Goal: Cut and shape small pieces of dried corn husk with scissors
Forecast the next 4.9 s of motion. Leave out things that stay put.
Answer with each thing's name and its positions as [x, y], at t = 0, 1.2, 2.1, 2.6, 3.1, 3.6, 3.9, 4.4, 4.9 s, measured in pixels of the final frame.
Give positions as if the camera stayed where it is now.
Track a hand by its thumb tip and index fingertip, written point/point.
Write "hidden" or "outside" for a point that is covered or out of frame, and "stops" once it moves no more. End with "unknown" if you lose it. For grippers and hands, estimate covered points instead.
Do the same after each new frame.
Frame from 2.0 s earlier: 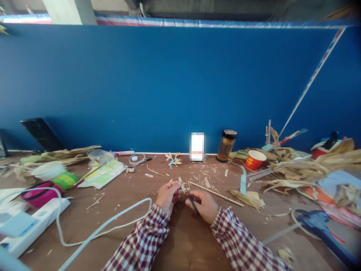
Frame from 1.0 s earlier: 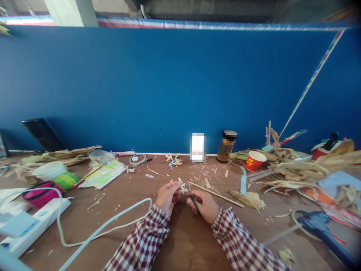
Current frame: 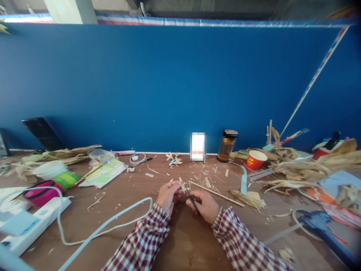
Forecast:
dark metal scissors: [192, 198] [192, 198] [192, 197] [192, 198] [192, 197] [192, 197] [192, 197] [200, 188] [198, 189]
small pointed corn husk piece: [182, 182] [182, 183] [183, 183] [183, 184] [183, 184] [183, 184] [183, 184] [189, 190] [189, 189]
left hand: [183, 181]/[181, 184] [182, 182]/[182, 184] [184, 182]/[182, 184] [185, 183]/[183, 185] [184, 183]/[182, 185] [184, 182]/[182, 184] [185, 183]/[182, 184] [191, 191]/[187, 191] [188, 184]/[187, 185]
right hand: [187, 201]/[184, 199] [187, 201]/[183, 198] [188, 201]/[185, 199] [188, 201]/[185, 199] [187, 200]/[184, 199] [187, 200]/[184, 198] [187, 201]/[185, 199] [192, 192]/[193, 181] [191, 194]/[191, 185]

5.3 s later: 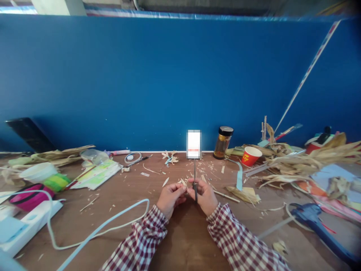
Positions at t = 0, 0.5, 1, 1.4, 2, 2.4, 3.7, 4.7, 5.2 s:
dark metal scissors: [195, 185] [188, 195] [187, 198] [187, 197] [188, 197] [187, 197] [192, 188] [190, 192] [188, 195]
small pointed corn husk piece: [183, 183] [170, 175] [171, 176] [172, 176] [172, 176] [172, 176] [179, 181] [176, 177] [176, 177]
left hand: [188, 186]/[187, 188] [174, 176]/[173, 181] [175, 177]/[174, 182] [176, 177]/[175, 181] [175, 178]/[175, 179] [176, 177]/[175, 180] [182, 182]/[181, 185] [179, 182]/[177, 181] [180, 180]/[178, 183]
right hand: [187, 190]/[188, 181] [182, 199]/[180, 193] [182, 202]/[180, 196] [182, 202]/[179, 196] [182, 201]/[180, 196] [183, 201]/[180, 195] [185, 194]/[185, 185] [184, 195]/[183, 187] [183, 197]/[179, 193]

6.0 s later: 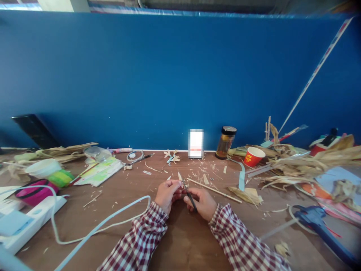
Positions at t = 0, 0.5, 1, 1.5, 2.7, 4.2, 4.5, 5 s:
dark metal scissors: [189, 195] [189, 195] [190, 195] [190, 195] [190, 195] [195, 190] stops
small pointed corn husk piece: [180, 178] [180, 177] [180, 177] [180, 177] [179, 177] [166, 177] [167, 181] [167, 181]
left hand: [184, 181]/[181, 184] [183, 181]/[182, 184] [184, 180]/[183, 184] [184, 181]/[183, 184] [183, 181]/[183, 184] [165, 180]/[165, 178] [159, 177]/[162, 176] [179, 188]/[182, 186]
right hand: [184, 198]/[180, 194] [184, 198]/[181, 195] [185, 197]/[181, 194] [185, 197]/[181, 194] [184, 197]/[181, 194] [189, 189]/[187, 186] stops

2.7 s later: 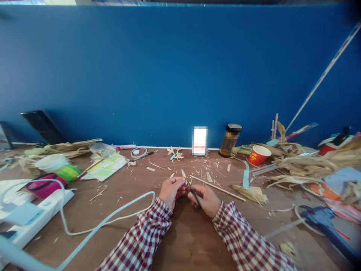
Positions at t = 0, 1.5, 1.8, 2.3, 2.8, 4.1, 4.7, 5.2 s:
dark metal scissors: [193, 192] [199, 187] [199, 186] [198, 186] [198, 186] hidden [202, 180] [211, 175]
small pointed corn husk piece: [183, 174] [170, 173] [171, 177] stops
small corn husk strip: hidden [182, 183] [182, 183] [184, 184] [184, 182] [193, 183] [194, 184] [186, 180]
left hand: [187, 178]/[186, 180] [169, 176]/[169, 175] [163, 174]/[165, 173] [182, 185]/[186, 183] [183, 179]/[184, 180] [190, 187]/[195, 185] [194, 187]/[194, 188] [189, 181]/[190, 179]
right hand: [188, 194]/[185, 191] [193, 186]/[190, 183] stops

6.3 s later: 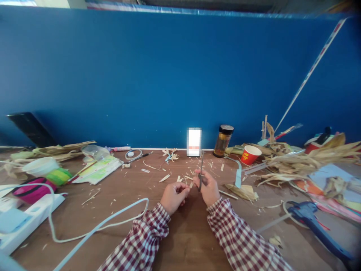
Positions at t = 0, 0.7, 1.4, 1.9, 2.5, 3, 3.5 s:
dark metal scissors: [200, 177] [185, 192] stops
small corn husk strip: [191, 185] [179, 181] stops
left hand: [192, 189]/[190, 190] [180, 177]/[179, 180] stops
right hand: [194, 177]/[195, 172] [181, 195]/[179, 191] [181, 195]/[179, 191] [182, 191]/[179, 187] stops

